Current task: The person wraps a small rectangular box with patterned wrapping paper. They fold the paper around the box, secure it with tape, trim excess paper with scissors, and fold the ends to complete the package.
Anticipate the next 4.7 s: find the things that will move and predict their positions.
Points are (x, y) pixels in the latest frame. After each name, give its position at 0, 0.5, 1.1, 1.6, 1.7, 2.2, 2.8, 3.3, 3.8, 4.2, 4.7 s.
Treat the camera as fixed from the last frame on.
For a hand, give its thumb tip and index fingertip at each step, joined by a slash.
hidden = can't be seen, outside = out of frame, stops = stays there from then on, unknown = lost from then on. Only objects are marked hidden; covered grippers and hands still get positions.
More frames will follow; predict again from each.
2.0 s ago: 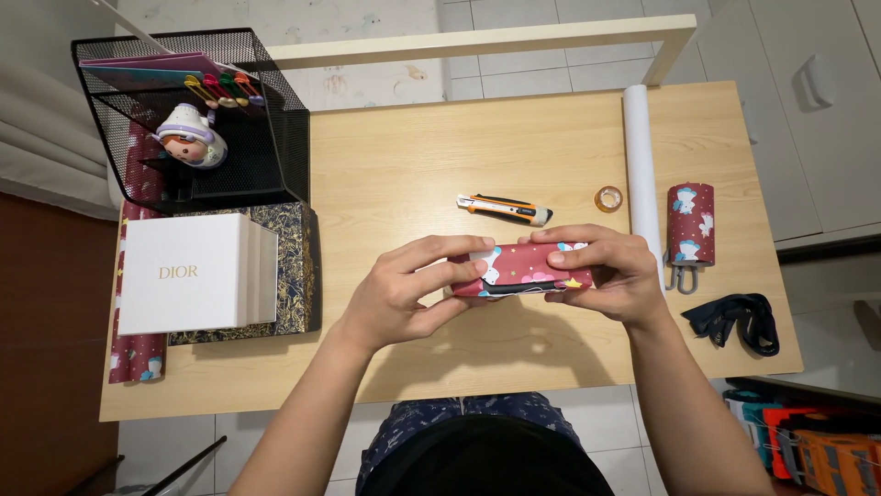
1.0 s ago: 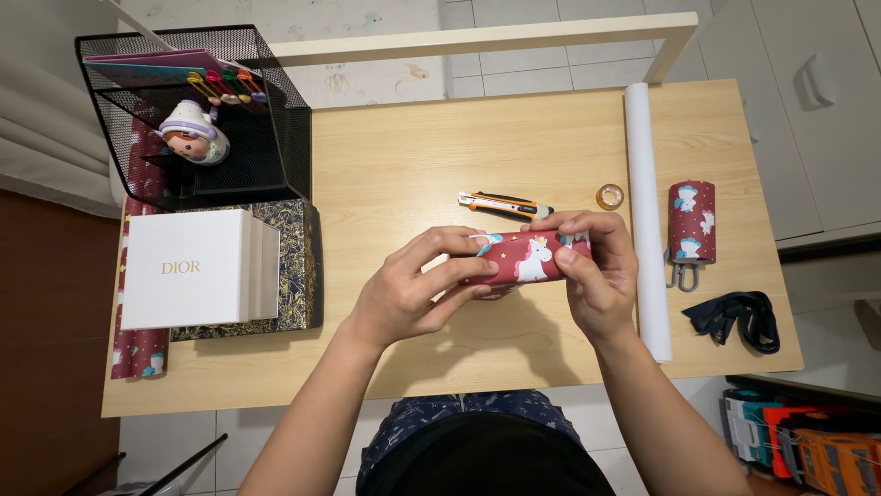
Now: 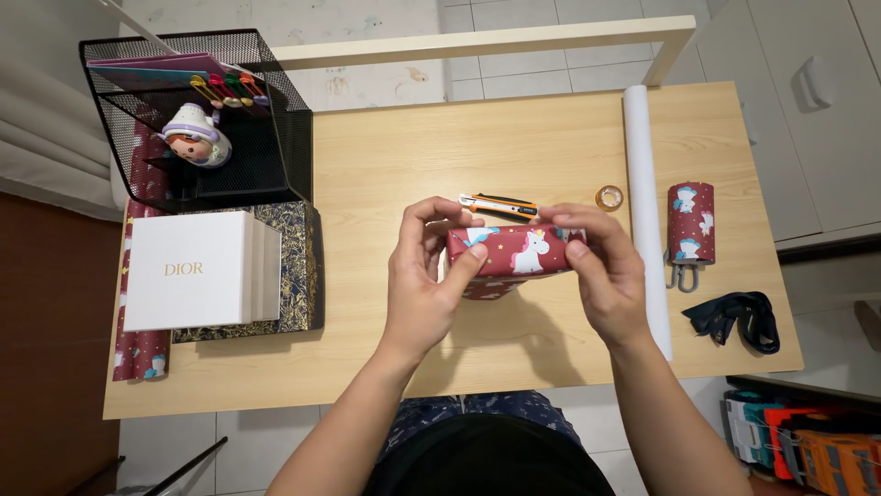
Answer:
box wrapped in red unicorn paper: (509, 260) (500, 277) (499, 296) (496, 326) (495, 329) (484, 302) (469, 269) (475, 282) (465, 278) (482, 294) (509, 303)
left hand: (480, 251)/(457, 208) (490, 290)/(490, 254) (477, 280)/(481, 262) (464, 299)/(464, 276) (462, 298)/(463, 277) (464, 255)/(443, 216) (331, 221)/(320, 214) (328, 236)/(318, 227) (319, 238)/(311, 231) (338, 232)/(327, 222) (387, 237)/(357, 224)
right hand: (570, 247)/(557, 229) (540, 278)/(548, 228) (549, 286)/(550, 250) (560, 304)/(550, 266) (561, 298)/(548, 264) (552, 236)/(551, 179) (585, 335)/(566, 307) (593, 329)/(573, 308) (599, 332)/(587, 326) (549, 332)/(530, 313) (545, 334)/(526, 319)

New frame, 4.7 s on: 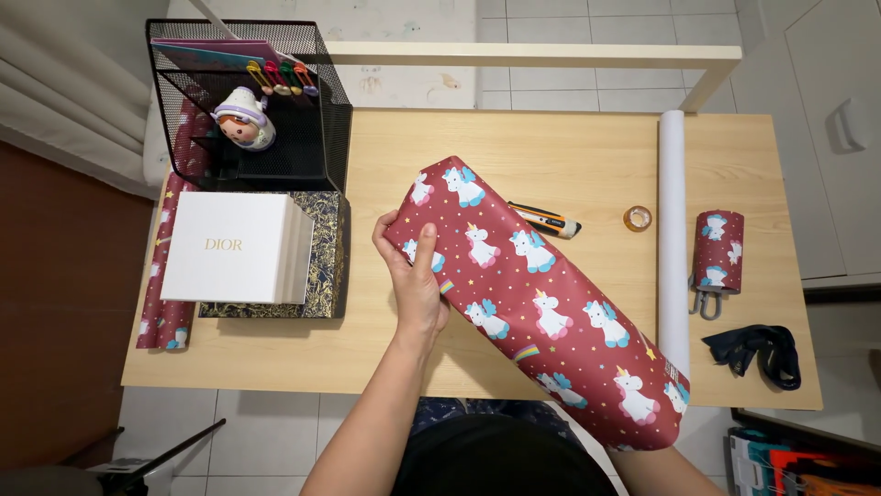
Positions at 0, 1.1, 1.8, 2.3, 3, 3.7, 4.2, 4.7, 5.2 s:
box wrapped in red unicorn paper: (537, 303) (507, 312) (429, 314) (435, 339) (436, 346) (443, 338) (449, 336) (451, 342) (449, 346)
grey-handled scissors: (706, 302) (706, 302) (706, 302) (706, 302) (702, 278) (713, 287) (635, 339) (587, 336) (585, 335)
left hand: (428, 226)/(397, 211) (510, 330)/(491, 285) (491, 327)/(499, 267) (465, 309)/(467, 265) (455, 321)/(451, 276) (464, 317)/(466, 248) (465, 317)/(466, 273) (473, 322)/(477, 277) (472, 320)/(478, 275)
right hand: (566, 339)/(548, 323) (534, 318)/(542, 278) (538, 353)/(540, 258) (556, 265)/(562, 225) (693, 286)/(710, 294) (727, 313)/(737, 309) (644, 412)/(635, 358) (621, 405)/(588, 358) (624, 401)/(588, 359)

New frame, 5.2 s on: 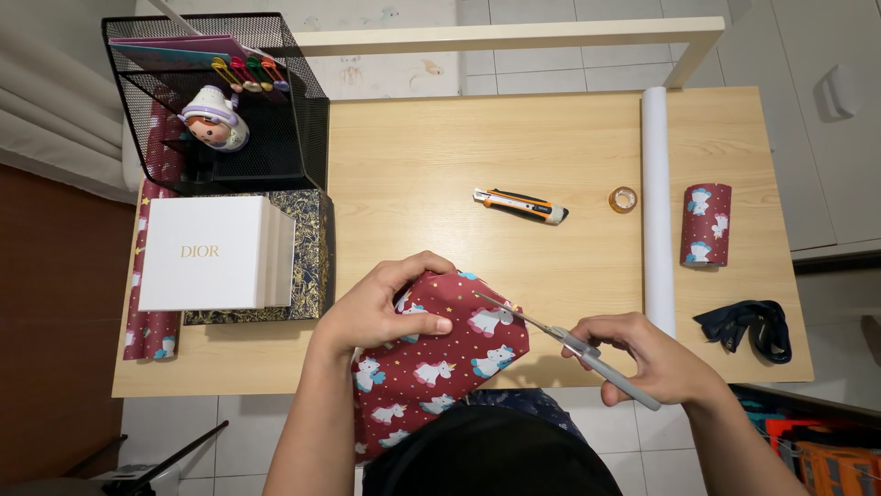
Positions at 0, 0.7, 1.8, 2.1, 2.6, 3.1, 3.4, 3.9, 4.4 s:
box wrapped in red unicorn paper: (427, 358) (427, 358) (416, 344) (416, 292) (454, 284) (508, 328) (512, 328) (515, 311) (516, 315)
grey-handled scissors: (567, 339) (567, 337) (754, 301) (735, 306) (727, 312) (705, 330) stops
left hand: (450, 330)/(455, 283) (450, 330)/(455, 281) (433, 307)/(430, 259) (404, 272)/(375, 234) (460, 319)/(422, 304) (511, 375)/(472, 353) (513, 372)/(472, 347) (479, 320)/(465, 316) (470, 318)/(456, 294)
right hand: (608, 406)/(575, 360) (581, 370)/(574, 362) (754, 292)/(745, 289) (724, 332)/(746, 350) (678, 283)/(683, 274) (545, 350)/(541, 306) (559, 351)/(552, 314) (540, 344)/(554, 290) (539, 348)/(555, 298)

